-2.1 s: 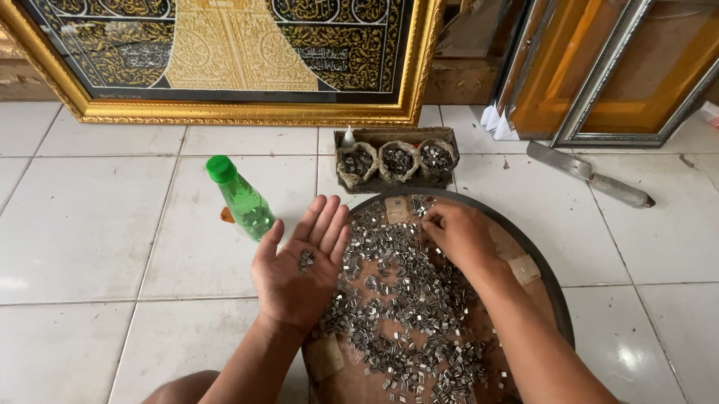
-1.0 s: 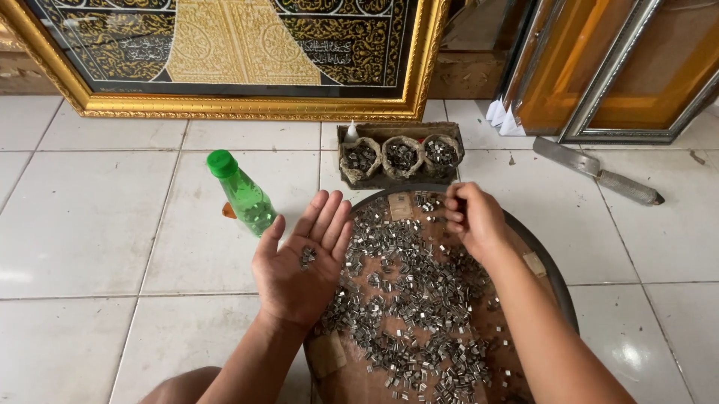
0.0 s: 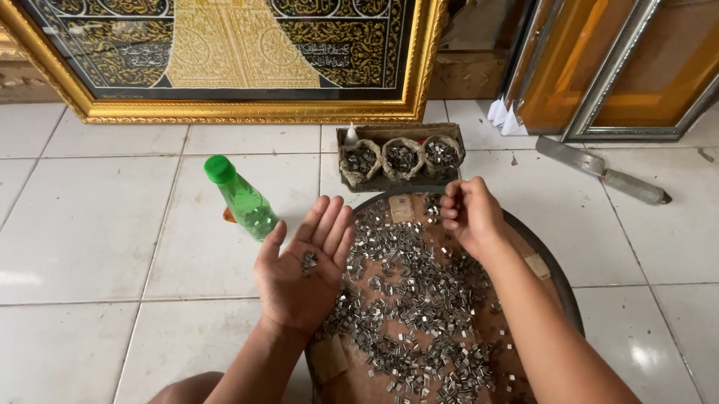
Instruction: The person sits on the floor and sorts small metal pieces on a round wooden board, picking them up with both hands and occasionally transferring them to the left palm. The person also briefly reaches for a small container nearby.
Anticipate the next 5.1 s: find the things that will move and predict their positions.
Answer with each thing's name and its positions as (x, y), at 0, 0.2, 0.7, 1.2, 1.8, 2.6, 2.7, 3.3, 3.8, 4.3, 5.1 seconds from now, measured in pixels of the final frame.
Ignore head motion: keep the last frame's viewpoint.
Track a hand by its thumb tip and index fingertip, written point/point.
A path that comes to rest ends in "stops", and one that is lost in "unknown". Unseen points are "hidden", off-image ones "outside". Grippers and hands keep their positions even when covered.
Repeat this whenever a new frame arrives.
round wooden board with dark rim: (445, 321) (445, 321) (445, 321) (445, 321) (445, 321) (445, 321) (445, 321) (463, 303) (476, 320) stops
handful of small metal pieces: (309, 261) (307, 259) (305, 265) (323, 276) (311, 284) (247, 324) (242, 337) (249, 328) (247, 323) (261, 322) (270, 333)
left hand: (283, 223)/(325, 199) (278, 221)/(323, 196) (279, 229)/(319, 205) (300, 249)/(334, 223) (288, 250)/(311, 224) (220, 289)/(251, 247) (210, 300)/(243, 255) (219, 290)/(253, 248) (221, 284)/(254, 246) (242, 281)/(276, 247) (249, 290)/(283, 256)
right hand: (459, 185)/(449, 194) (424, 198)/(423, 199) (435, 208)/(436, 211) (372, 222)/(375, 238) (314, 230)/(303, 233) (411, 327)/(425, 276) (448, 307)/(466, 261) (592, 283)/(585, 263) (458, 336)/(447, 326) (450, 342)/(449, 339) (442, 346)/(457, 345)

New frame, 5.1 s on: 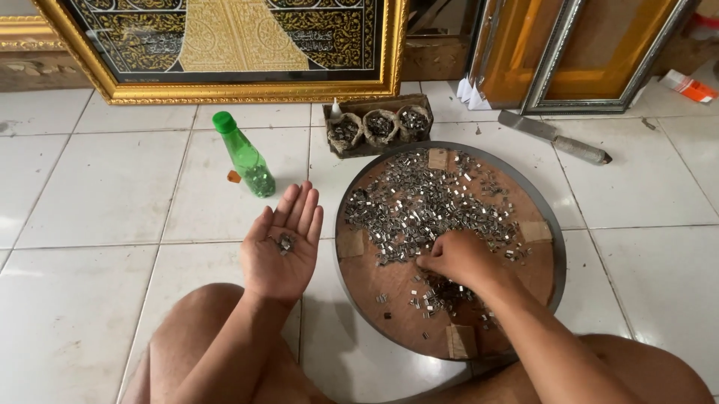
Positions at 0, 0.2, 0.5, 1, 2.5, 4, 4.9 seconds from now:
left hand: (270, 209)/(295, 187) (285, 204)/(312, 185) (277, 203)/(303, 183) (280, 204)/(307, 185) stops
right hand: (420, 268)/(434, 271) (412, 273)/(421, 277) (427, 253)/(432, 256) (422, 269)/(428, 269) (418, 274)/(421, 275) (413, 263)/(416, 264) (403, 272)/(401, 268)

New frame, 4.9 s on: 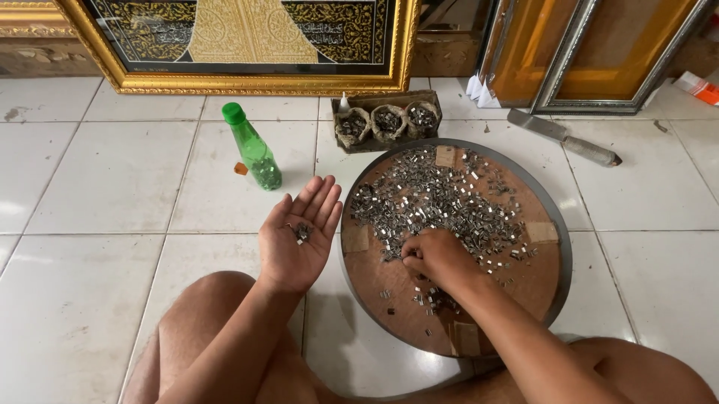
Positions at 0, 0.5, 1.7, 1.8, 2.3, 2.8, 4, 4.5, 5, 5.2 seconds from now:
handful of small metal pieces: (302, 232) (331, 247) (316, 237) stops
left hand: (289, 197)/(318, 180) (316, 210)/(357, 196) (302, 202)/(339, 188) (302, 200)/(341, 188) stops
right hand: (407, 268)/(405, 264) (407, 238)/(408, 233) (422, 285)/(431, 285) (422, 285)/(427, 288) (456, 249)/(456, 253) (431, 277)/(441, 282) (426, 267)/(436, 268) (440, 238)/(439, 250) (431, 250)/(432, 253) (426, 278)/(429, 276)

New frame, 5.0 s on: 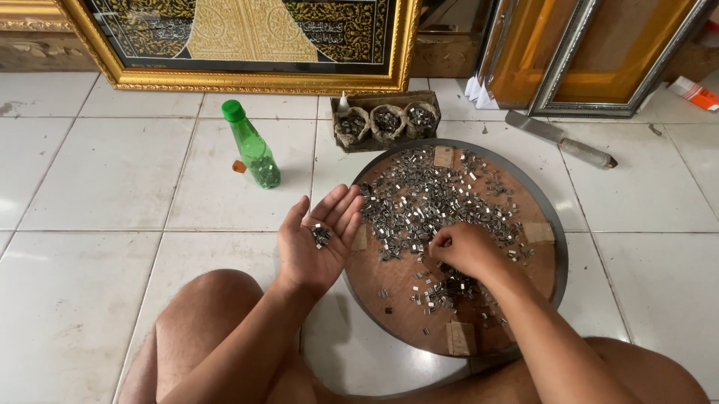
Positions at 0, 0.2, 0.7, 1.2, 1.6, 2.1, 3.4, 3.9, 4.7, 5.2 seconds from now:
handful of small metal pieces: (320, 235) (321, 235) (330, 237) (360, 262) hidden hidden hidden hidden hidden hidden
left hand: (307, 200)/(346, 187) (306, 199)/(346, 188) (315, 203)/(357, 193) (364, 225)/(372, 240) (390, 209)/(381, 216) (389, 105)/(384, 106) (386, 141)/(385, 140) (396, 100)/(399, 106) (360, 256)/(368, 229) (368, 266)/(371, 239)
right hand: (430, 250)/(431, 253) (425, 277)/(428, 275) (437, 233)/(432, 234) (407, 217)/(388, 210) (462, 204)/(455, 206) (466, 211)/(459, 211) (456, 219)/(447, 223) (475, 216)/(468, 217) (373, 297)/(377, 248) (433, 227)/(433, 222)

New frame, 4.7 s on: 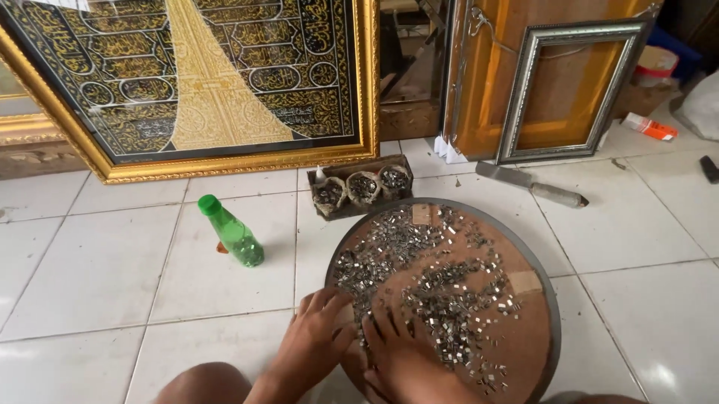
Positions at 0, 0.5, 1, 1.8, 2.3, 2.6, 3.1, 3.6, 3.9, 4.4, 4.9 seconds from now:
left hand: (347, 330)/(352, 299) (356, 339)/(357, 308) (356, 312)/(361, 295) (356, 315)/(362, 308) (358, 319)/(364, 313) (335, 285)/(355, 278) (282, 274)/(314, 261) stops
right hand: (365, 372)/(365, 316) (419, 286)/(419, 281) (424, 284)/(421, 276) (430, 277)/(429, 277) (428, 291)/(435, 292) (431, 267)/(432, 277) (416, 289)/(412, 283) (414, 281)/(415, 285) (414, 276)/(409, 280) (411, 282)/(415, 283) (391, 319)/(405, 319)

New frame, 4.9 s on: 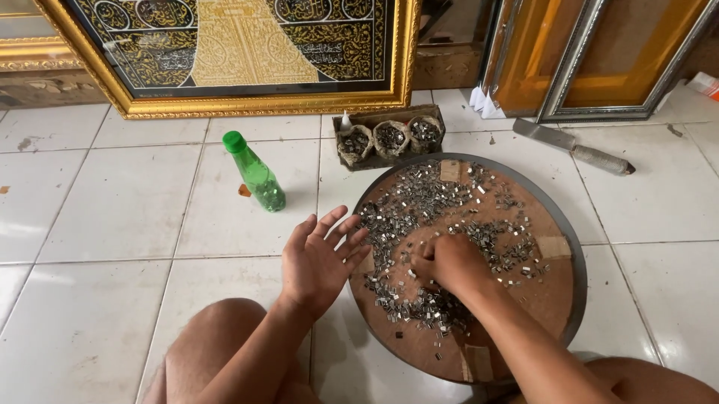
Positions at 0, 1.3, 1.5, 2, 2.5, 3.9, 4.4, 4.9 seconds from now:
right hand: (411, 273)/(424, 275) (417, 249)/(412, 247) (405, 258)/(404, 253) (411, 260)/(410, 259) (436, 247)/(436, 261) (435, 265)/(445, 272) (426, 284)/(433, 285) (433, 254)/(441, 261)

